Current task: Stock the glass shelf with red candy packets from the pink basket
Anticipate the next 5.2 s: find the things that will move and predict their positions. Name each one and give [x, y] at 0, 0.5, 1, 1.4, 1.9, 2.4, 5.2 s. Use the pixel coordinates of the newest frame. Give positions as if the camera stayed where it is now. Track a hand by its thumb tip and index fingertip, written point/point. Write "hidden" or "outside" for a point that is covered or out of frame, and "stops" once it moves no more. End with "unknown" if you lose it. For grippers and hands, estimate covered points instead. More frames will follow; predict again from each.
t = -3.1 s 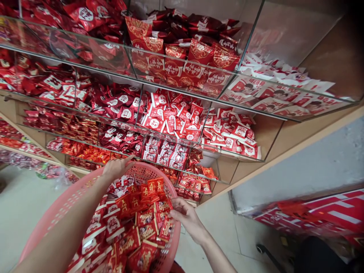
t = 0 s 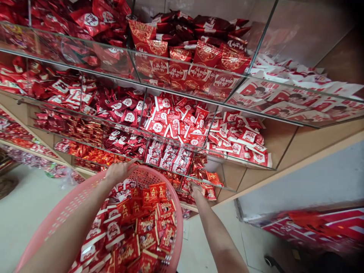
red cartoon candy packet: hidden [192, 189] [191, 199] [169, 212] [165, 212] [164, 211] [165, 214]

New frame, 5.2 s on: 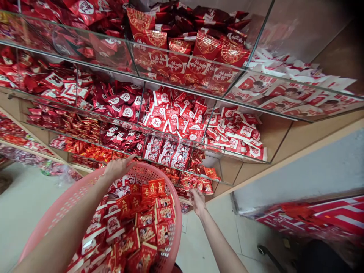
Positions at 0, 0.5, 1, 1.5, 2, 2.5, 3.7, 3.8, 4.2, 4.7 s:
red cartoon candy packet: [191, 190] [186, 183] [147, 218] [145, 217] stops
right hand: [189, 188]/[192, 191] [189, 190]/[192, 193] [157, 216]/[159, 213] [157, 214]/[161, 216] [161, 199]/[166, 204] [201, 191]/[199, 191] [196, 181]/[194, 178] [196, 181]/[194, 178] [196, 178]/[194, 178] [196, 182]/[195, 182]

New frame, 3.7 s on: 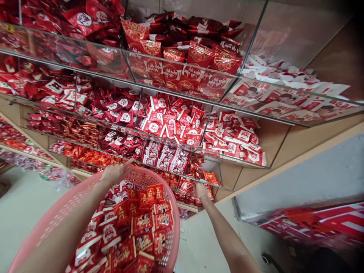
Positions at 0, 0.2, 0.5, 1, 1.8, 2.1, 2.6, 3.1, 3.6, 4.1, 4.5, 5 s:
pink plastic basket: [105, 231] [105, 231] [105, 231] [104, 231] [104, 231] [104, 231] [104, 233] [105, 238] stops
red cartoon candy packet: hidden hidden hidden hidden [196, 191] [196, 193] [196, 195] [167, 216] [159, 217] stops
right hand: [195, 186]/[193, 183] [196, 186]/[193, 183] [196, 182]/[194, 183] [196, 187]/[194, 187] [196, 192]/[197, 192] [197, 191]/[198, 192] [197, 197]/[199, 196] [175, 217]/[179, 213] [159, 230]/[162, 208] [153, 235]/[155, 223] [151, 225]/[153, 217] [152, 228]/[155, 219]

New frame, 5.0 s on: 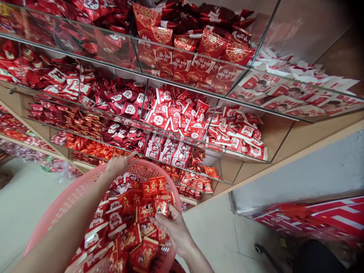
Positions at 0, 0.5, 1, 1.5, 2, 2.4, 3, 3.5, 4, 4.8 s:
red cartoon candy packet: [162, 208] [160, 214] [163, 215] [161, 211] [159, 210] [155, 212] [148, 221] stops
right hand: [157, 215]/[159, 208] [159, 211]/[157, 213] [159, 210]/[161, 210] [162, 202]/[162, 209] [159, 204]/[155, 205] [155, 202]/[151, 210] [147, 209]/[144, 217] [150, 206]/[147, 205] [193, 181]/[193, 181] [185, 177]/[188, 179]

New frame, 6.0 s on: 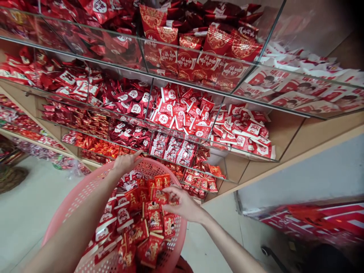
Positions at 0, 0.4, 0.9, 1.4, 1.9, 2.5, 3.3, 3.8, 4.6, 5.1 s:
pink plastic basket: [120, 220] [119, 220] [120, 221] [119, 221] [120, 220] [118, 220] [117, 212] stops
red cartoon candy packet: [161, 196] [146, 212] [144, 213] [140, 218] [132, 227] hidden hidden hidden hidden hidden
right hand: [164, 208]/[162, 193] [153, 219]/[145, 205] [152, 218]/[144, 207] [147, 225]/[141, 211] [137, 234]/[134, 221] [129, 243]/[132, 221] [192, 182]/[192, 180] [190, 178]/[191, 180] unknown

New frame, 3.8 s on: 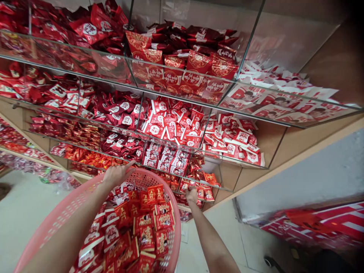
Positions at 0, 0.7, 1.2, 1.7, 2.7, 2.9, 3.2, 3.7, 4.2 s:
pink plastic basket: [106, 231] [105, 233] [106, 235] [106, 238] [104, 241] [102, 240] [100, 240] [101, 230] [107, 222]
red cartoon candy packet: hidden hidden hidden hidden [176, 227] [156, 237] outside outside hidden

